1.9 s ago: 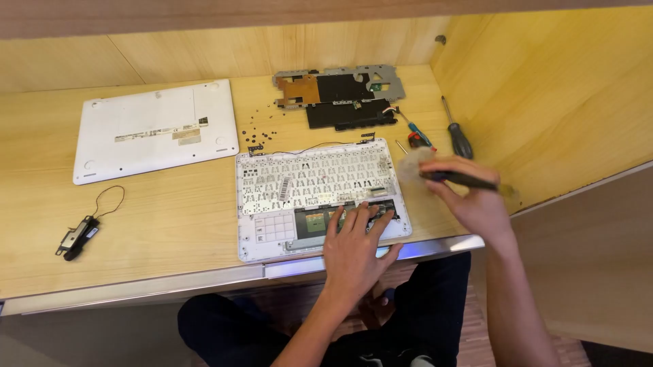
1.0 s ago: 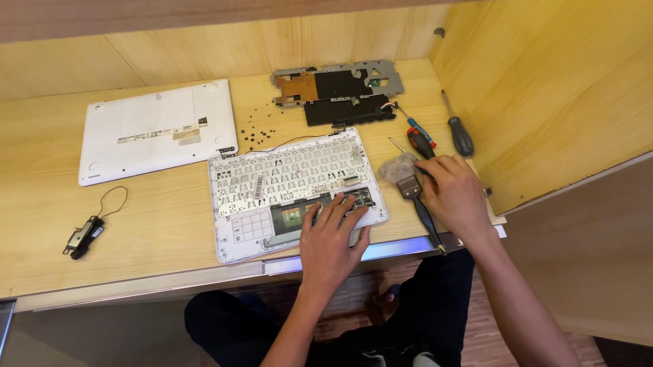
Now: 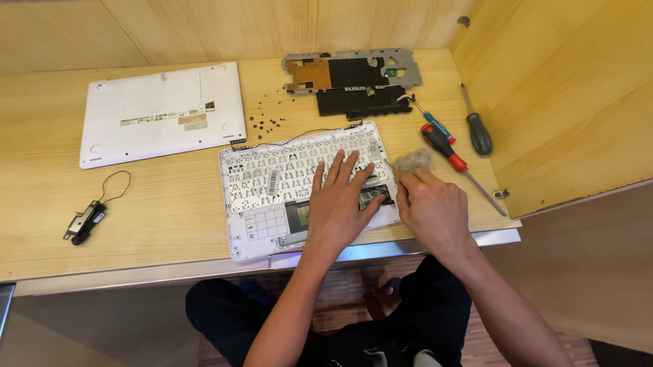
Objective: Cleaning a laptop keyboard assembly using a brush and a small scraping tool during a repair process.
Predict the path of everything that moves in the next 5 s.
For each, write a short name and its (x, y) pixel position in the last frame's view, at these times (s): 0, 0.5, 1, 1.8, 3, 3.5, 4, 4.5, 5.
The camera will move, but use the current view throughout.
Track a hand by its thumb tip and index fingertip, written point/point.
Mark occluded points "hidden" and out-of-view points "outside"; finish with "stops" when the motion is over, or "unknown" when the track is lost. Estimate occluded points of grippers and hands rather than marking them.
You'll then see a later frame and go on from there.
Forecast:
small teal-handled screwdriver: (394, 172) (372, 155) (374, 154) (367, 156) (378, 151) (384, 165) (393, 161) stops
right hand: (400, 187)/(398, 180) (395, 188)/(387, 164) (397, 180)/(393, 177) (402, 173)/(390, 176) (403, 187)/(392, 175) (401, 181)/(392, 178) (398, 173)/(392, 181) (403, 176)/(396, 179) (402, 177)/(397, 180)

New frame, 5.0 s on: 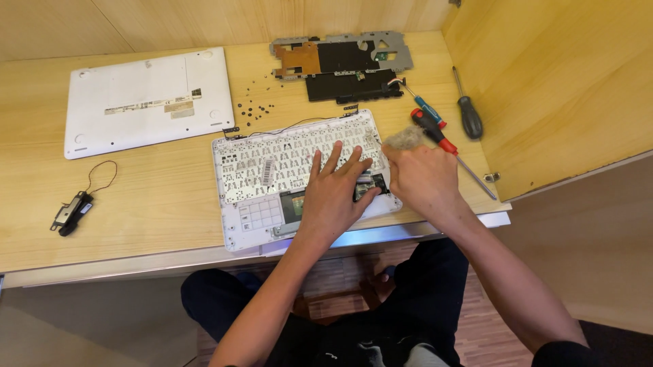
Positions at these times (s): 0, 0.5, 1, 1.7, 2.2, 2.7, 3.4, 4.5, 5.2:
small teal-handled screwdriver: (381, 144) (381, 145) (382, 146) (389, 152) (426, 147) (411, 173) (394, 187) (392, 175) (395, 183)
right hand: (394, 162)/(389, 166) (395, 163)/(386, 165) (395, 165)/(389, 169) (393, 153)/(376, 144) (432, 159)/(420, 142) (408, 177)/(403, 171) (406, 208)/(398, 198) (406, 192)/(401, 191) (409, 201)/(408, 205)

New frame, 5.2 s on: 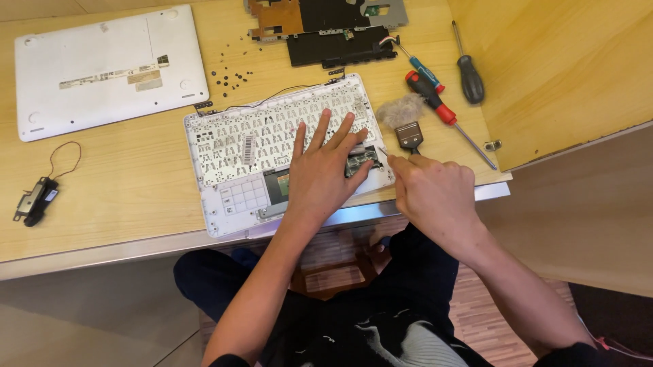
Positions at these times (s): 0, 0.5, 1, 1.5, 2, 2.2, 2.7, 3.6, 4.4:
small teal-handled screwdriver: (387, 155) (384, 149) (387, 156) (386, 151) (386, 149) (386, 153) (385, 146) (390, 168) (388, 165)
right hand: (401, 175)/(400, 179) (400, 167)/(397, 171) (406, 174)/(403, 183) (403, 168)/(399, 172) (401, 167)/(399, 169) (402, 173)/(398, 176) (400, 165)/(397, 165) (405, 180)/(400, 185) (404, 187)/(398, 187)

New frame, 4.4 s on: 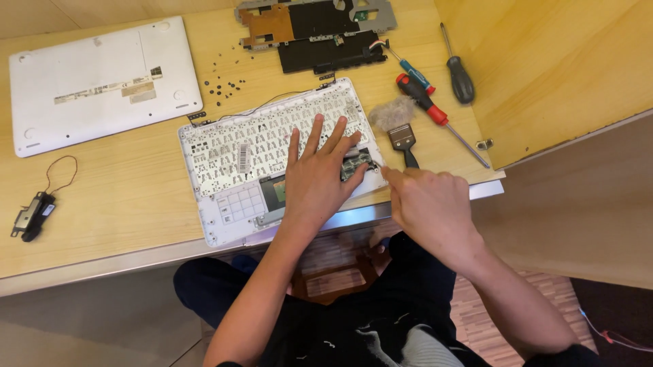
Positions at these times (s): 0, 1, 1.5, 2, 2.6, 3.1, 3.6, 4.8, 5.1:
black-handled brush with pale bristles: (405, 147) (405, 147) (405, 147) (405, 147) (405, 147) (405, 147) (405, 147) (420, 128) (412, 98)
small teal-handled screwdriver: (381, 167) (377, 159) (375, 151) (380, 145) (371, 141) (372, 146) (365, 143) hidden hidden
left hand: (367, 165)/(359, 136) (367, 164)/(357, 134) (365, 162)/(356, 132) (364, 160)/(354, 130) (365, 160)/(355, 131) (366, 162)/(356, 132) (365, 160)/(355, 130) (355, 159)/(346, 134) (358, 162)/(347, 137)
right hand: (397, 188)/(392, 189) (392, 178)/(388, 172) (392, 170)/(390, 168) (394, 173)/(392, 171) (396, 168)/(387, 161) (398, 165)/(393, 165) (390, 163)/(382, 157) (394, 117)/(392, 99) (384, 109)/(384, 101)

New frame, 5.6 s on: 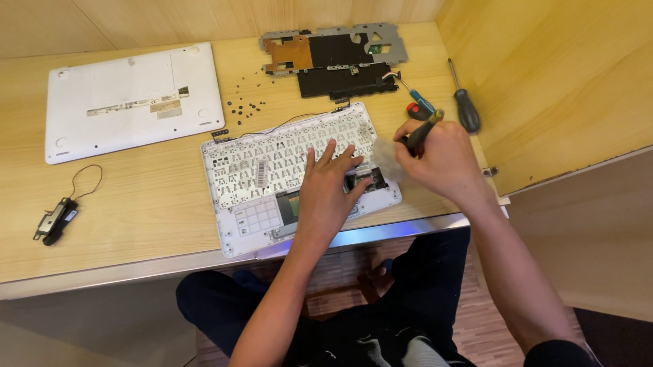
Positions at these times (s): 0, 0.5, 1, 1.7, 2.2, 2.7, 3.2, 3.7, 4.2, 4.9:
black-handled brush with pale bristles: (411, 141) (418, 142) (424, 153) (417, 170) (463, 137) (392, 127) stops
small teal-handled screwdriver: hidden hidden hidden (437, 152) (437, 152) (437, 152) (459, 165) (407, 183) (401, 175) (405, 181)
left hand: (369, 182)/(360, 159) (346, 170)/(352, 142) (347, 175)/(356, 148) (346, 174)/(355, 150) (367, 181)/(370, 162) (374, 187)/(369, 163) (388, 199)/(382, 166) stops
right hand: (399, 147)/(395, 140) (399, 146)/(396, 136) (404, 160)/(399, 153) (399, 174)/(389, 165) (435, 134)/(438, 123) (441, 146)/(431, 135) (452, 180)/(452, 165) (424, 207)/(413, 203) (415, 202)/(411, 206) (415, 206)/(417, 214)

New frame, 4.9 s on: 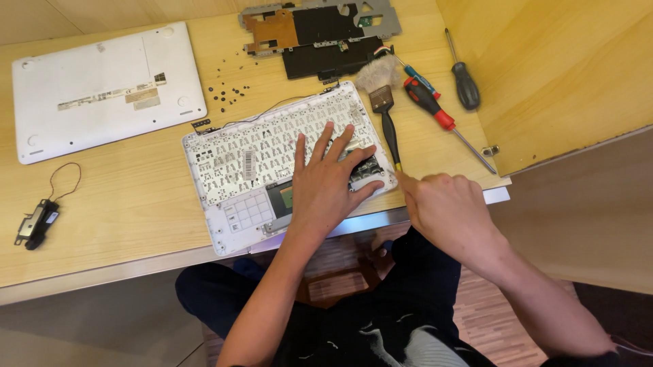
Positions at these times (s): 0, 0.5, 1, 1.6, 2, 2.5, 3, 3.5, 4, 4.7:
small teal-handled screwdriver: (394, 172) (390, 163) (394, 173) (391, 165) (385, 160) (385, 160) (383, 154) (379, 155) (383, 162) (401, 161)
right hand: (409, 193)/(412, 200) (406, 183)/(402, 185) (408, 184)/(415, 198) (410, 190)/(408, 196) (410, 194)/(397, 185) (409, 193)/(396, 179) (408, 190)/(395, 176) (406, 182)/(392, 171) (411, 190)/(403, 188) (406, 181)/(399, 181)

